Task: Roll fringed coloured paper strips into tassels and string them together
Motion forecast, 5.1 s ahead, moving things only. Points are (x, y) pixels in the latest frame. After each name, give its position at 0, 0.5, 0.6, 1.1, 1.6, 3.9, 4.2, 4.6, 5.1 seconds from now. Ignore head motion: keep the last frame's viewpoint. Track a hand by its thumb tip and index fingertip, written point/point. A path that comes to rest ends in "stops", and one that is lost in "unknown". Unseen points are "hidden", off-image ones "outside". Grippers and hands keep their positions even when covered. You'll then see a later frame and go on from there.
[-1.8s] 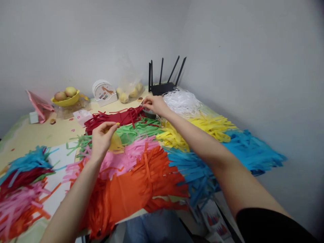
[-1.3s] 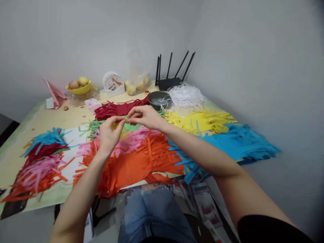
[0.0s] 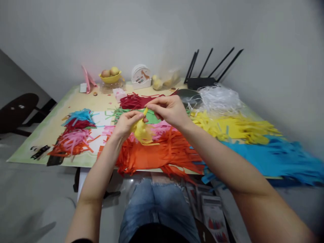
yellow paper tassel: (142, 130) (64, 102) (91, 113) stops
yellow fringed paper tassel: hidden hidden hidden hidden (233, 120) hidden (194, 92) (156, 127) (154, 127)
left hand: (147, 115)/(145, 118) (90, 99)/(86, 102) (95, 105)/(90, 108) (167, 101)/(167, 101) (237, 128)/(233, 123) unknown
right hand: (145, 106)/(145, 112) (169, 118)/(165, 117) (181, 122)/(177, 123) (253, 133)/(246, 132) (245, 125)/(239, 126) (237, 108)/(237, 105) (273, 85)/(263, 71) (166, 118)/(160, 116) (178, 124)/(171, 118)

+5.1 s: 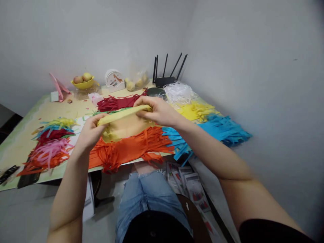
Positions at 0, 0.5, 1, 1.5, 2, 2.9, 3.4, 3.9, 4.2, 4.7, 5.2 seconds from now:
yellow fringed paper tassel: (125, 122) (130, 128) (135, 125) (131, 125) (133, 127) (133, 128) (134, 130) (135, 130) (134, 131) (136, 132) (132, 132)
left hand: (110, 125)/(114, 119) (109, 139)/(116, 132) (130, 130)/(118, 134) (116, 125)/(117, 122) (116, 130)/(114, 136) (118, 133)/(117, 133) (122, 136)/(117, 139) (122, 134)/(123, 130) (120, 137)/(122, 140) (132, 132)/(135, 134) (124, 134)/(132, 132)
right hand: (140, 116)/(135, 112) (154, 124)/(141, 123) (143, 123)/(141, 115) (149, 119)/(144, 118) (151, 123)/(151, 130) (149, 125)/(146, 125) (147, 129)/(143, 124) (148, 128)/(142, 129) (149, 132)/(145, 134) (146, 135)/(139, 138) (132, 132)/(130, 136)

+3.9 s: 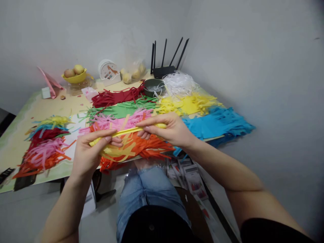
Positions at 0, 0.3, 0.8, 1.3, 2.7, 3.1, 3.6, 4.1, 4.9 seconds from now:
yellow fringed paper tassel: (128, 132) (127, 131) (129, 129) (131, 120) (91, 102) (94, 111) (93, 124) (97, 133) (121, 168)
left hand: (114, 136)/(115, 132) (113, 139)/(115, 142) (126, 133)/(130, 134) (118, 134)/(127, 132) (97, 109)/(95, 110) (104, 113)/(104, 114) (105, 121)/(106, 122) (107, 128)/(105, 126) (118, 163)/(120, 166)
right hand: (143, 129)/(135, 130) (144, 133)/(139, 134) (142, 136)/(134, 139) (125, 133)/(125, 136) (129, 107)/(127, 109) (106, 114)/(107, 113) (105, 120)/(106, 120) (105, 126)/(108, 125) (120, 159)/(119, 160)

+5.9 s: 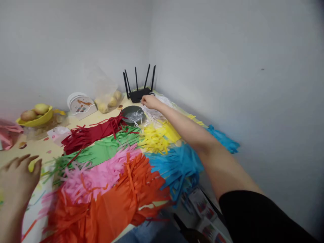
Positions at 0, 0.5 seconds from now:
left hand: (50, 156)/(52, 154) (114, 113)/(115, 113)

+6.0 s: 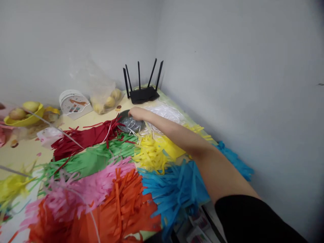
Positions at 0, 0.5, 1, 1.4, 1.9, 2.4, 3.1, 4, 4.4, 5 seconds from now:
thin white ribbon: hidden (91, 204) (89, 218) (87, 225) outside outside outside outside outside outside
thin dark threading needle: hidden hidden hidden hidden (51, 231) outside outside outside hidden hidden
right hand: (132, 119)/(129, 117) (129, 125)/(130, 121) (131, 123)/(133, 124) (120, 123)/(122, 121) outside/(60, 214) outside outside outside outside outside

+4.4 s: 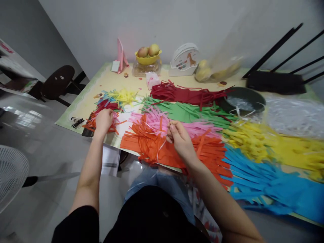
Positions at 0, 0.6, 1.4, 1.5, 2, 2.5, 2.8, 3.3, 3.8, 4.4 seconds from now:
thin white ribbon: (162, 146) (159, 149) (158, 151) (158, 149) (157, 146) (155, 142) (155, 139) (157, 139) (154, 138) (150, 136)
orange paper tassel: (95, 126) (103, 125) (140, 130) (141, 130) (145, 130) (149, 129) (152, 129) (153, 128) (147, 128) (141, 124)
blue paper tassel: (107, 98) (107, 98) (107, 98) (107, 98) (107, 98) (107, 98) (107, 98) (118, 97) (116, 92) (123, 91)
left hand: (117, 114)/(116, 115) (110, 122)/(110, 121) (139, 122)/(137, 117) (139, 122)/(138, 116) (142, 124)/(141, 121) (144, 126)/(146, 127) (122, 106)/(123, 108) (118, 96)/(119, 95) (120, 83)/(120, 83) (121, 91)/(122, 87)
right hand: (170, 124)/(169, 129) (153, 132)/(150, 133) (143, 122)/(142, 125) (144, 121)/(142, 124) (143, 122)/(141, 118) (149, 116)/(152, 118) (162, 110)/(163, 112) (152, 110)/(154, 113) (145, 106)/(145, 107) (138, 89)/(136, 90)

